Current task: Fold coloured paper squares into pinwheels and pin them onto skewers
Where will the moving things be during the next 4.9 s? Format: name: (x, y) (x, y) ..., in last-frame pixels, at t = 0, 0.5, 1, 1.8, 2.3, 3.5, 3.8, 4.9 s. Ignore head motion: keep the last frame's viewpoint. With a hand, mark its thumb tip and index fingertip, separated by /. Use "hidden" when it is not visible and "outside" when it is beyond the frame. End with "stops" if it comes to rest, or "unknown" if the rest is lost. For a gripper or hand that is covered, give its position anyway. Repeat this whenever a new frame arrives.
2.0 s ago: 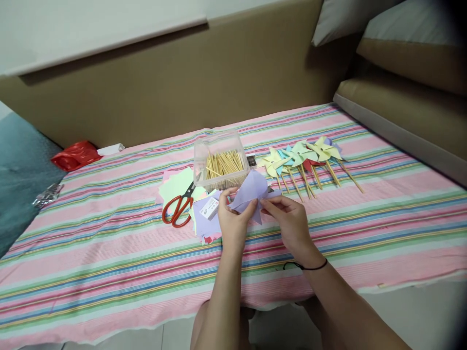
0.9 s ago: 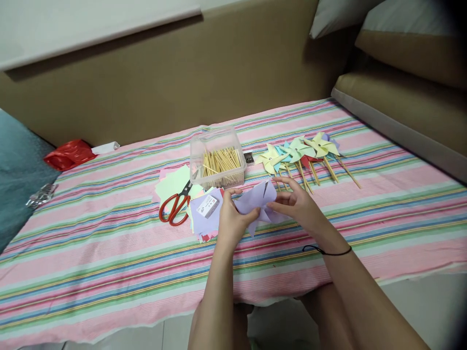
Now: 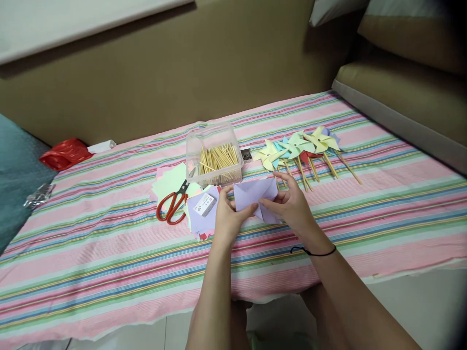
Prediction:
purple paper pinwheel: (258, 199) (256, 199) (259, 199) (256, 198) (256, 204) (265, 186) (266, 182) (257, 191)
left hand: (260, 204)/(240, 188) (259, 202)/(239, 188) (262, 200)/(241, 187) (258, 200)/(237, 187) (258, 205)/(239, 188) (236, 186)/(236, 179) (265, 192)/(257, 185) (254, 192)/(252, 198)
right hand: (260, 199)/(272, 173) (259, 196)/(272, 174) (260, 197)/(272, 174) (258, 200)/(268, 177) (269, 188)/(266, 180) (268, 194)/(275, 178) (264, 187)/(273, 179) (257, 193)/(271, 179)

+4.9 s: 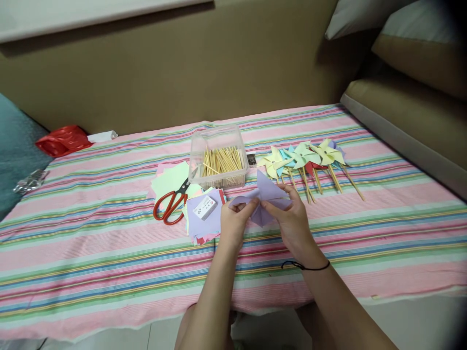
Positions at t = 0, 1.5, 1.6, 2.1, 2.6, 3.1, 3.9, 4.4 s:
purple paper pinwheel: (262, 198) (247, 193) (249, 193) (257, 194) (259, 194) (262, 194) stops
left hand: (259, 199)/(256, 205) (242, 193)/(221, 194) (244, 194)/(223, 194) (255, 198)/(231, 194) (257, 198)/(232, 193) (259, 197)/(234, 193) (262, 200)/(237, 191) (262, 199)/(237, 191)
right hand: (262, 201)/(277, 187) (257, 214)/(252, 212) (258, 211)/(255, 210) (260, 203)/(265, 203) (262, 201)/(265, 202) (264, 199)/(287, 186) stops

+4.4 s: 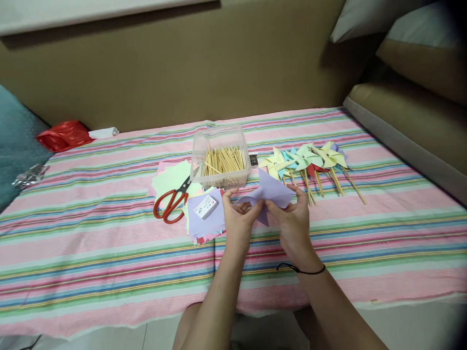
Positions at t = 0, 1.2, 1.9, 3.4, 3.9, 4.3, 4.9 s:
purple paper pinwheel: (266, 195) (262, 212) (261, 212) (260, 217) (261, 216) (263, 216) (266, 209)
left hand: (264, 200)/(239, 191) (262, 209)/(240, 194) (260, 209)/(239, 193) (264, 215)/(245, 193) (264, 214)/(245, 193) (265, 215)/(247, 193) (270, 212)/(248, 192)
right hand: (266, 199)/(288, 186) (273, 201)/(271, 196) (280, 202)/(279, 198) (262, 218)/(269, 217) (263, 216)/(278, 196) (265, 217)/(278, 196) (267, 210)/(284, 191)

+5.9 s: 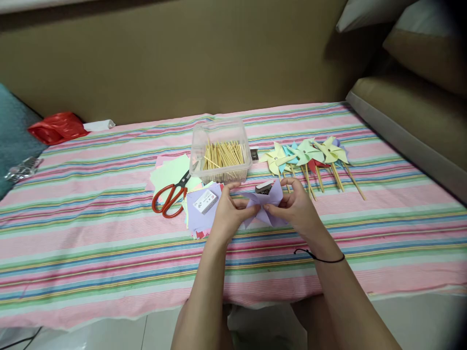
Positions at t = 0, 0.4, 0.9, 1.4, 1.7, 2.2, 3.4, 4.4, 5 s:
purple paper pinwheel: (263, 205) (263, 204) (239, 195) (238, 194) (239, 194) (240, 193) (245, 193) (250, 193) (251, 195)
small metal thumbtack: hidden hidden hidden hidden hidden (286, 182) (253, 195) hidden hidden
left hand: (263, 205)/(243, 187) (263, 204)/(243, 186) (238, 193)/(218, 183) (237, 194)/(214, 184) (237, 196)/(215, 185) (238, 195)/(215, 186) (247, 197)/(224, 183) (253, 201)/(229, 182) (252, 201)/(230, 182)
right hand: (264, 206)/(280, 187) (264, 204)/(278, 186) (279, 189)/(277, 190) (268, 192)/(264, 195) (269, 190)/(265, 195) (289, 181)/(291, 182) (259, 199)/(257, 199) (257, 202)/(257, 202) (257, 202)/(258, 204)

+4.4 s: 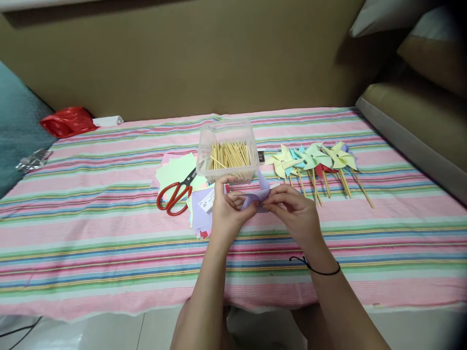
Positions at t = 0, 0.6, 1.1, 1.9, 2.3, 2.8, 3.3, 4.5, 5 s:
purple paper pinwheel: (258, 194) (258, 196) (259, 197) (263, 199) (262, 200) (264, 204) (266, 198) (259, 193) (236, 193)
left hand: (260, 202)/(236, 182) (260, 203)/(237, 182) (261, 204)/(240, 183) (262, 205)/(238, 177) (264, 206)/(236, 174) (264, 206)/(239, 180) (263, 204)/(238, 181) (260, 197)/(240, 182) (234, 194)/(219, 178)
right hand: (264, 204)/(265, 204) (264, 204)/(265, 205) (265, 202)/(267, 205) (265, 205)/(288, 169) (266, 204)/(287, 172) (268, 203)/(288, 177) (267, 203)/(290, 172) (272, 198)/(284, 173) (282, 193)/(292, 177)

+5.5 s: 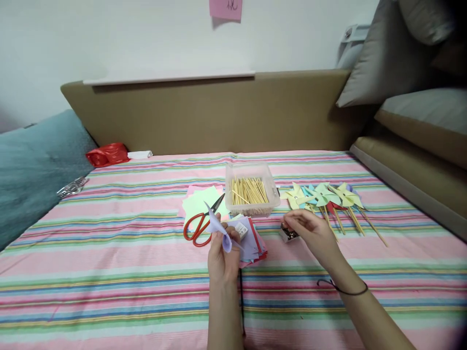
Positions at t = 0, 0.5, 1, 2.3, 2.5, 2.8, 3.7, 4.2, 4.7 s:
purple paper pinwheel: (220, 227) (220, 233) (221, 235) (279, 235) (275, 236) (271, 238) (271, 238) (267, 239) (267, 241)
left hand: (224, 228)/(219, 218) (217, 232)/(215, 226) (219, 234)/(218, 221) (282, 231)/(260, 203) (283, 233)/(257, 203) (280, 235)/(255, 204) (277, 231)/(255, 205) (271, 224)/(251, 203) (270, 222)/(247, 201)
right hand: (286, 216)/(284, 217) (242, 190)/(244, 186) (241, 185)/(245, 187) (291, 235)/(288, 238) (291, 236)/(289, 239) (293, 240)/(291, 242) stops

